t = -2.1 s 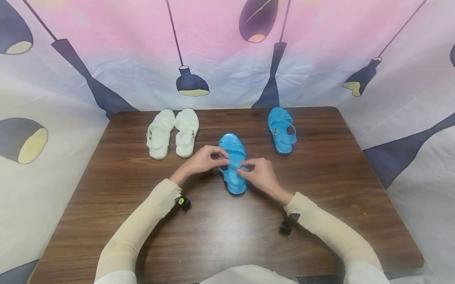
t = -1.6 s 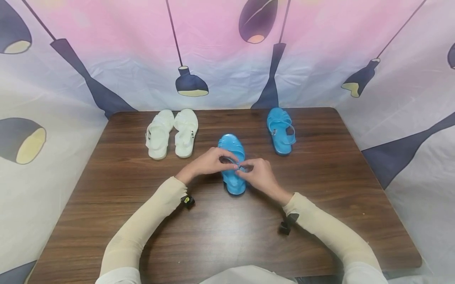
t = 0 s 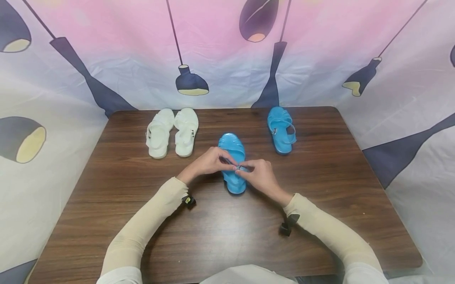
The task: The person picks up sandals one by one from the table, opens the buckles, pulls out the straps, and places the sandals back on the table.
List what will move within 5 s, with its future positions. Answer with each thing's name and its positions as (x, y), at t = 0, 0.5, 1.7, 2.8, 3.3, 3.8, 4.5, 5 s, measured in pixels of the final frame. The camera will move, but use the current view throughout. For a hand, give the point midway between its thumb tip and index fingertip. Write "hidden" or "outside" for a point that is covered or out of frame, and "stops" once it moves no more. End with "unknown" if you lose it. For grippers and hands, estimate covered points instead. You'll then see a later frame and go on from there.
left hand: (231, 168) (226, 166) (227, 166) (231, 168) (230, 168) (224, 162) (237, 157) (237, 155)
right hand: (231, 168) (233, 168) (233, 169) (232, 168) (232, 168) (233, 167) (241, 168) (242, 166)

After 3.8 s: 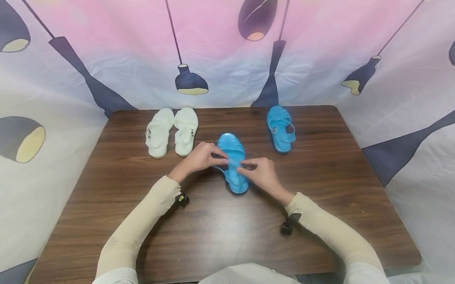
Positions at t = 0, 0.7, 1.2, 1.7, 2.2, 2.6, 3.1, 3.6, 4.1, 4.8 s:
blue sandal: (233, 163) (234, 163) (233, 163) (233, 163) (233, 164) (233, 163) (234, 162) (237, 158) (249, 144) (271, 128)
left hand: (223, 161) (237, 156) (237, 154) (220, 155) (222, 167) (225, 172) (227, 172) (229, 166) (241, 153) (262, 135)
right hand: (233, 167) (241, 167) (241, 165) (236, 167) (235, 170) (235, 171) (235, 169) (240, 162) (254, 150) (277, 133)

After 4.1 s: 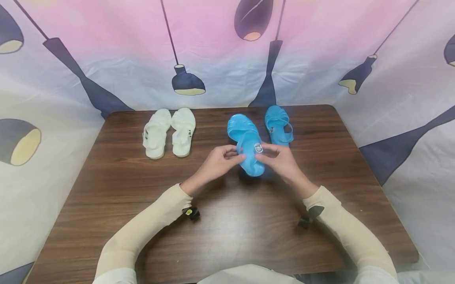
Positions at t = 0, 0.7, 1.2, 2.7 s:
blue sandal: (247, 144) (269, 129) (280, 124) (305, 125)
left hand: (239, 154) (260, 135) (271, 130) (269, 138)
right hand: (251, 150) (274, 133) (287, 128) (310, 127)

